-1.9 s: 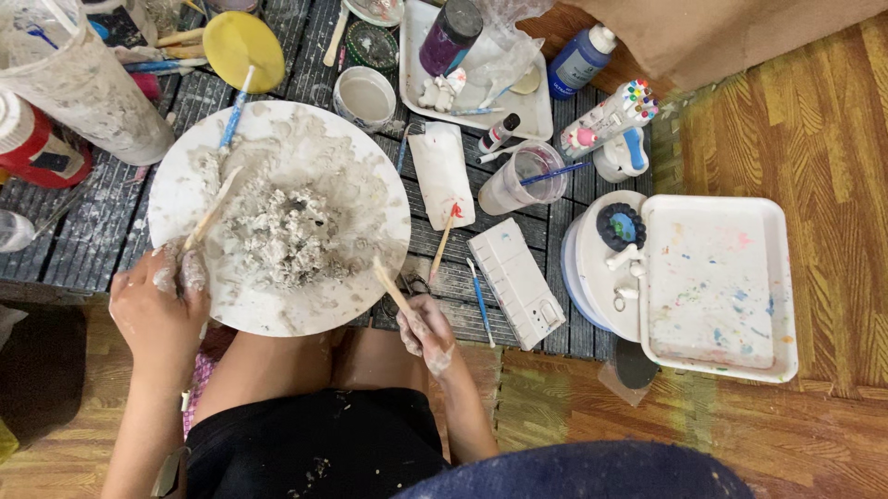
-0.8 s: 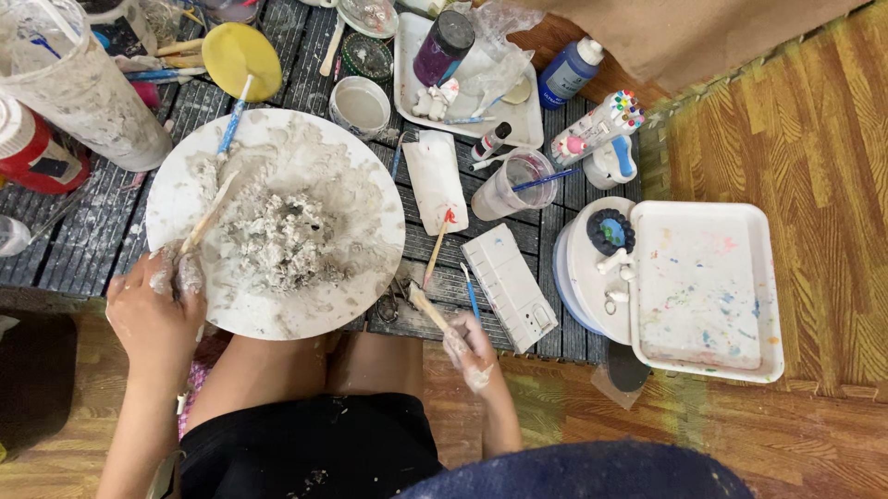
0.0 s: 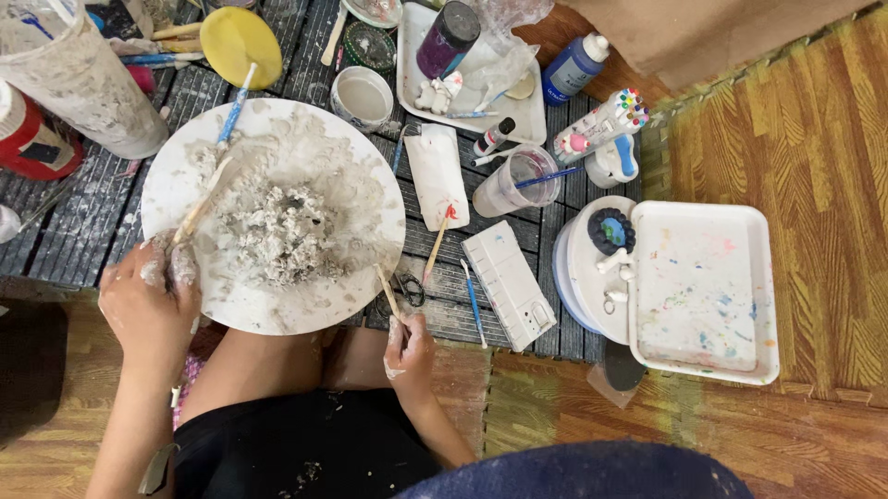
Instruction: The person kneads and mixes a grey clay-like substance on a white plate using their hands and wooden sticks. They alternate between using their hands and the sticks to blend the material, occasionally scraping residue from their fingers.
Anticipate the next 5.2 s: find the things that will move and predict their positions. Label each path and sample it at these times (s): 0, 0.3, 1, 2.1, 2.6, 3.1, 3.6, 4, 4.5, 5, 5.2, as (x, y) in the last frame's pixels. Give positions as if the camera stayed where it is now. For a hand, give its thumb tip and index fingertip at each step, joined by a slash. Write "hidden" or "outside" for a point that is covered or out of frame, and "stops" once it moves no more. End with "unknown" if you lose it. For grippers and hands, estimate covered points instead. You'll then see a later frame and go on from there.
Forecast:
clay-smeared wooden sculpting stick: (201, 202) (200, 201) (204, 209) (204, 208) (199, 211) (203, 211) (207, 215) (201, 211) (208, 215) stops
flat wooden sculpting stick: (390, 297) (397, 305) (424, 298) (407, 298) (412, 303) (453, 284) (440, 231) (421, 253) (409, 293) (436, 257) (424, 268)
left hand: (181, 265)/(170, 259) (179, 268)/(168, 255) (183, 267)/(177, 257) (183, 270)/(174, 261) (178, 267)/(173, 262) (186, 273)/(177, 262) (190, 270)/(180, 257) (190, 273)/(177, 267) (198, 285)/(184, 264) stops
right hand: (393, 320)/(399, 322) (403, 333)/(407, 336) (435, 323)/(438, 309) (407, 325)/(409, 304) (421, 331)/(416, 319) (466, 304)/(465, 287) (468, 253)/(456, 233) (451, 292)/(440, 263) (437, 325)/(428, 301) (450, 265)/(451, 260) (438, 280)/(434, 268)

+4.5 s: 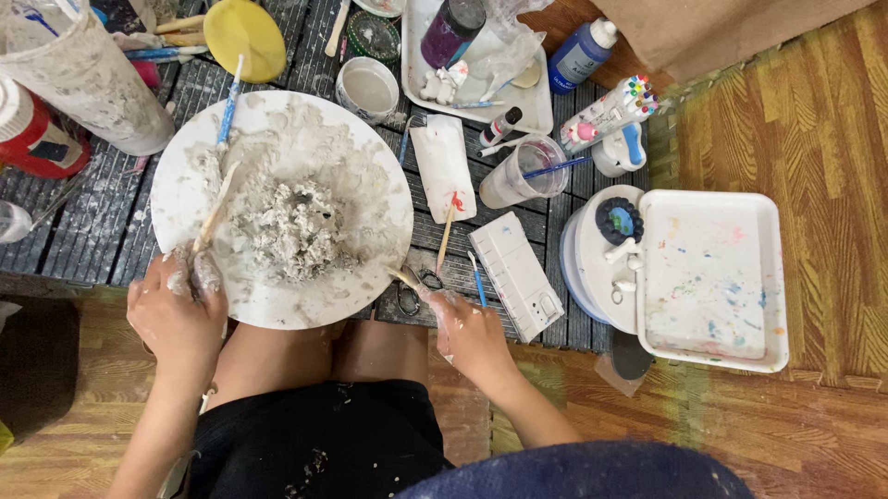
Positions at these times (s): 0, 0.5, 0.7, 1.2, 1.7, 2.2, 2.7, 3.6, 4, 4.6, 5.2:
clay-smeared wooden sculpting stick: (214, 209) (220, 214) (215, 213) (211, 212) (216, 214) (219, 221) (207, 214) (202, 213) (193, 215) (197, 216) (192, 233)
flat wooden sculpting stick: (413, 286) (440, 249) (428, 260) (434, 255) (407, 247) (430, 228) (402, 287) (382, 253) (406, 210) (339, 240) (384, 236)
round white plate with grey clay: (282, 209) (283, 210) (279, 205) (277, 205) (282, 214) (274, 206) (278, 211) (271, 207) (268, 212) (270, 217) (264, 221)
left hand: (206, 279)/(191, 258) (210, 283)/(194, 263) (208, 278)/(191, 263) (209, 283)/(189, 256) (213, 286)/(191, 258) (214, 290)/(193, 267) (202, 274)/(190, 259) (190, 273)/(179, 256) (186, 279)/(175, 260) (185, 277)/(171, 265) (167, 285)/(168, 266)
right hand: (442, 316)/(432, 292) (454, 257)/(455, 252) (443, 271)/(439, 260) (461, 270)/(452, 255) (436, 278)/(417, 245) (451, 253)/(432, 221) (427, 309)/(407, 274) (414, 280)/(388, 248) (430, 234)/(405, 203) (363, 274)/(345, 241) (406, 260)/(396, 237)

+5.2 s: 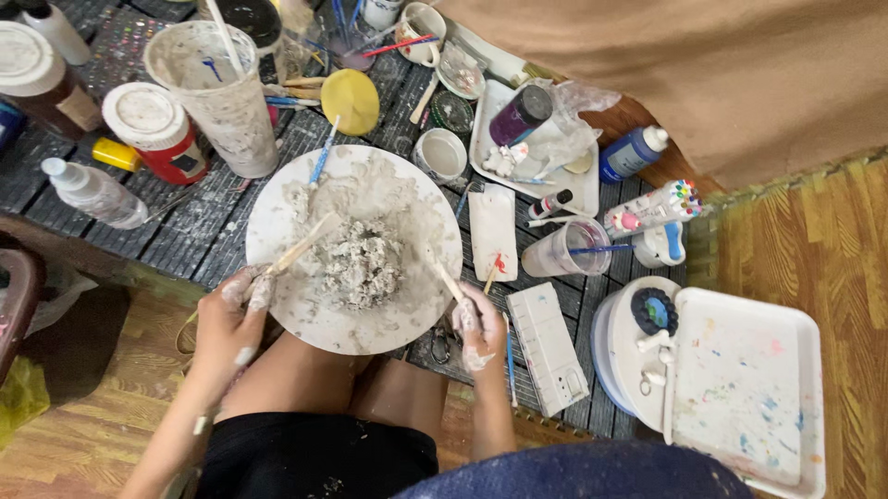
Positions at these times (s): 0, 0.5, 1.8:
clay-smeared wooden sculpting stick: (296, 249) (326, 272) (351, 277)
flat wooden sculpting stick: (448, 283) (430, 321) (382, 310)
left hand: (266, 288)/(269, 274) (307, 308)/(325, 327) (325, 335)/(337, 326)
right hand: (464, 308)/(458, 285) (439, 343)/(437, 324) (404, 330)/(404, 322)

